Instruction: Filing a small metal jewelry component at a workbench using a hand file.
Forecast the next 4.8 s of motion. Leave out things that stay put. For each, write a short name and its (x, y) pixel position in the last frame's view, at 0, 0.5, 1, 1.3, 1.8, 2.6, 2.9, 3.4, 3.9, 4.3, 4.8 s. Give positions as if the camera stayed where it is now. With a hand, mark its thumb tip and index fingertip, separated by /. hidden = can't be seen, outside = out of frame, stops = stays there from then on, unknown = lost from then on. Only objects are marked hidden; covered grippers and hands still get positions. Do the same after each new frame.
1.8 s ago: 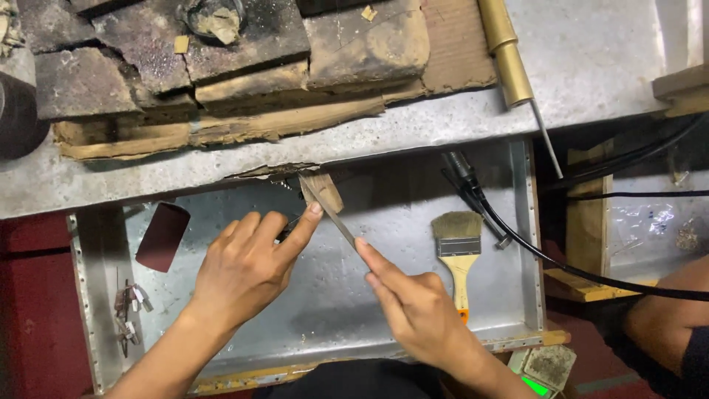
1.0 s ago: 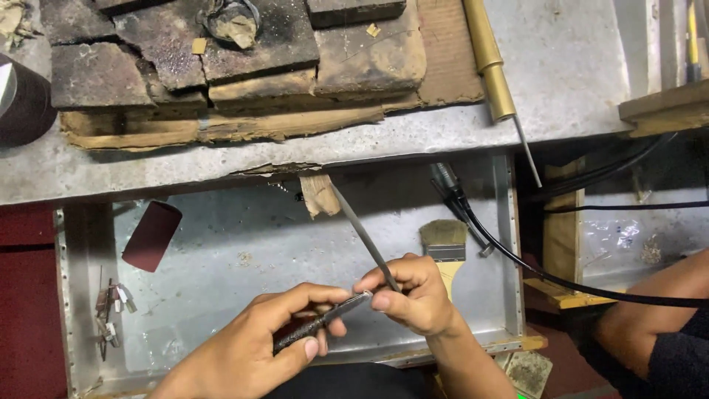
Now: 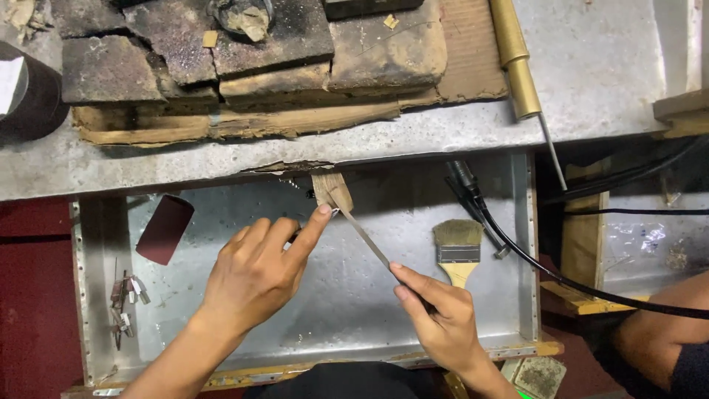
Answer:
metal hand file: (378, 253) (359, 236) (377, 255) (371, 245) (370, 253) (370, 250) (368, 249) (377, 252) (378, 249) (379, 253) (360, 246)
left hand: (288, 235)/(325, 210) (276, 235)/(325, 208) (272, 237)/(323, 208) (272, 236)/(324, 207) (291, 228)/(324, 210) (298, 223)/(325, 207) (293, 224)/(324, 208) (273, 231)/(324, 203) (273, 231)/(325, 203) (279, 235)/(325, 204) (302, 235)/(319, 214)
right hand: (399, 292)/(397, 268) (390, 270)/(373, 254) (400, 296)/(396, 271) (395, 284)/(390, 262) (388, 291)/(386, 269) (388, 289)/(387, 266) (385, 286)/(383, 262) (407, 286)/(391, 267) (404, 287)/(394, 266) (400, 297)/(398, 270) (385, 281)/(378, 258)

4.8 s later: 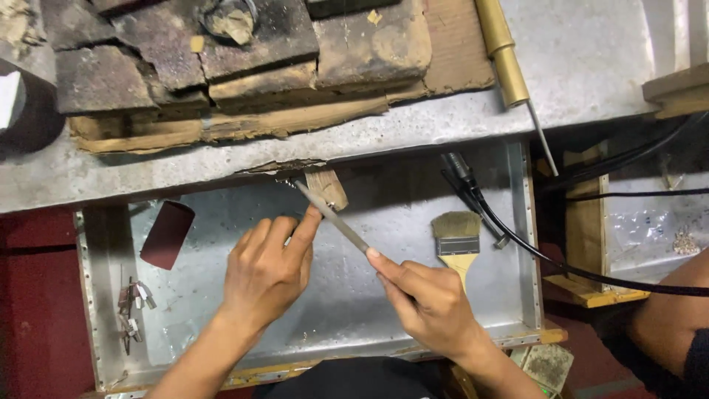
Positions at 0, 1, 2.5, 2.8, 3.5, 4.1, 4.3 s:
metal hand file: (357, 241) (376, 229) (378, 239) (374, 248) (368, 249) (363, 254) (360, 242)
dark metal pliers: (288, 239) hidden (300, 240) (298, 238) (305, 242) stops
tiny metal jewelry component: (331, 205) (357, 237) (327, 204) stops
left hand: (299, 232)/(314, 211) (315, 283)/(335, 245) (312, 251)/(314, 203) (308, 246)/(323, 203) (313, 249)/(325, 206) stops
right hand: (383, 274)/(374, 252) (382, 258)/(379, 238) (392, 270)/(393, 245) (392, 279)/(388, 255) (381, 282)/(380, 259) (372, 289)/(374, 264) (369, 280)/(372, 256)

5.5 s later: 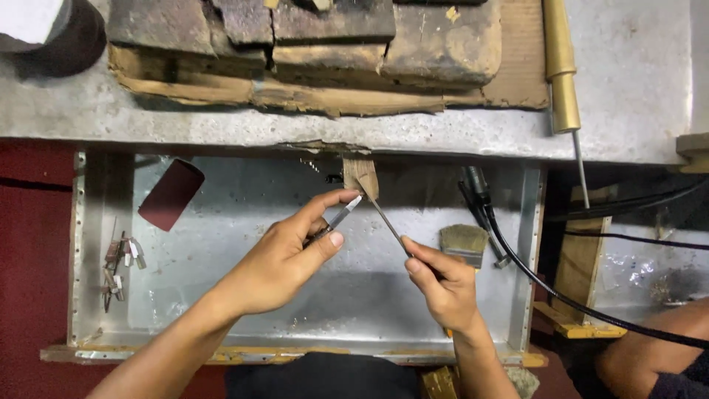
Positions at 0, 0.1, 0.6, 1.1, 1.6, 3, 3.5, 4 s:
metal hand file: (398, 238) (398, 239) (451, 221) (417, 250) (405, 249) (415, 257) (400, 251) (388, 254)
dark metal pliers: (327, 229) (327, 228) (345, 348) (344, 349) (344, 352) (330, 346) (328, 316) (311, 220)
tiny metal jewelry component: (360, 197) (361, 197) (399, 309) (395, 303) (388, 307) (385, 305) hidden hidden
left hand: (338, 235)/(355, 194) (339, 235)/(357, 194) (366, 355)/(396, 305) (363, 359)/(386, 299) (361, 377)/(377, 308) (328, 361)/(373, 303) (324, 321)/(364, 268) (301, 219)/(351, 197)
right hand: (410, 263)/(407, 241) (418, 269)/(412, 247) (426, 274)/(420, 268) (399, 306)/(393, 296) (393, 308)/(384, 299) (387, 307)/(386, 300) (389, 289)/(391, 269) (392, 289)/(401, 249)

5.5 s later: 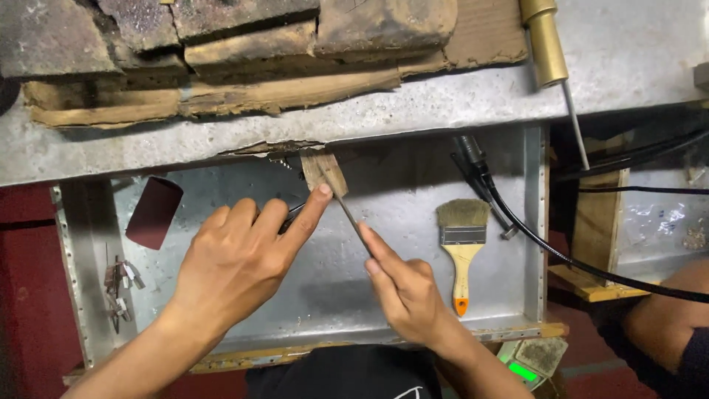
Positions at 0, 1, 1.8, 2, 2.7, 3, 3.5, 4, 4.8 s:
metal hand file: (354, 226) (369, 235) (357, 228) (367, 236) (367, 238) (384, 231) (401, 259) (406, 249) (409, 236)
dark metal pliers: (291, 215) (283, 213) (290, 217) (292, 217) (291, 217) (292, 281) (318, 328) (320, 336) (322, 341)
tiny metal jewelry component: hidden hidden hidden hidden hidden (336, 240) (371, 295) stops
left hand: (264, 217)/(324, 186) (247, 215)/(315, 184) (261, 219)/(322, 189) (262, 219)/(323, 189) (267, 216)/(322, 190) (310, 295)/(332, 234) (312, 349)/(355, 286) (314, 355)/(358, 289) (318, 371)/(365, 290)
right hand: (372, 266)/(364, 227) (388, 272)/(385, 244) (373, 267)/(372, 235) (384, 273)/(383, 244) (387, 276)/(384, 248) (395, 266)/(396, 237) (377, 299)/(378, 287) (383, 295)/(379, 286) (379, 290)/(374, 282)

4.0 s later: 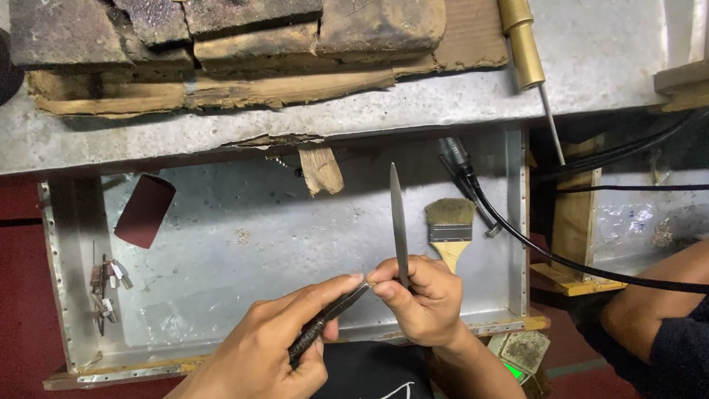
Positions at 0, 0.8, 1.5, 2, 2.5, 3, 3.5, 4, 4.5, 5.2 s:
metal hand file: (401, 241) (403, 228) (357, 236) (354, 237) (353, 240) (349, 229) (353, 240) (370, 225) (355, 235) (396, 214)
dark metal pliers: (319, 324) (321, 329) (302, 237) (298, 232) (296, 232) (296, 233) (296, 232) (294, 231) (295, 229) (298, 282)
tiny metal jewelry component: (371, 284) (370, 281) (330, 192) (330, 192) (328, 191) (326, 193) (327, 192) (328, 193) (327, 193) (347, 247)
left hand: (313, 343)/(356, 277) (318, 358)/(362, 279) (314, 242)/(325, 192) (304, 240)/(326, 192) (304, 238)/(327, 189) (303, 239)/(326, 191) (304, 239)/(326, 190) (303, 239)/(327, 191) (301, 240)/(325, 190) (306, 291)/(339, 248)
right hand: (379, 284)/(375, 277) (375, 280)/(370, 273) (364, 277)/(367, 237) (360, 278)/(364, 238) (355, 284)/(362, 246) (350, 273)/(359, 232) (354, 286)/(361, 247) (377, 268)/(379, 229) (360, 280)/(364, 240) (376, 257)/(374, 232)

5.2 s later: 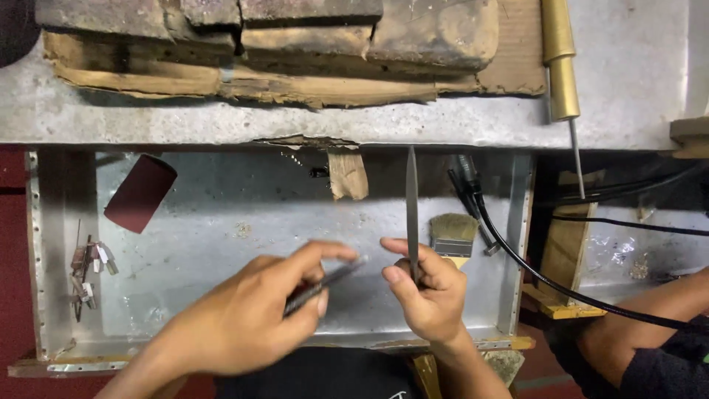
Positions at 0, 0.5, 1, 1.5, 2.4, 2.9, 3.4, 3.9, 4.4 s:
metal hand file: (412, 227) (447, 254) (444, 249) (391, 226) (368, 221) (382, 236) (390, 224) (380, 238) (379, 263)
dark metal pliers: (314, 289) (321, 320) (329, 328) (319, 283) (304, 212) (305, 214) (282, 226) (267, 235) (285, 250)
tiny metal jewelry component: (366, 258) (390, 296) (387, 292) (359, 202) (353, 196) (350, 193) hidden hidden hidden
left hand: (322, 300)/(357, 257) (301, 354)/(357, 287) (309, 357)/(375, 286) (302, 246)/(336, 207) (292, 209)/(339, 189) (285, 210)/(340, 189) (275, 297)/(308, 250) (262, 251)/(262, 227) (296, 260)/(290, 235)
right hand: (387, 269)/(387, 243) (392, 299)/(394, 288) (392, 294)/(394, 284) (398, 264)/(408, 234) (385, 254)/(383, 235) (396, 270)/(398, 249) (403, 258)/(408, 238) (389, 273)/(399, 251) (377, 292)/(388, 274)

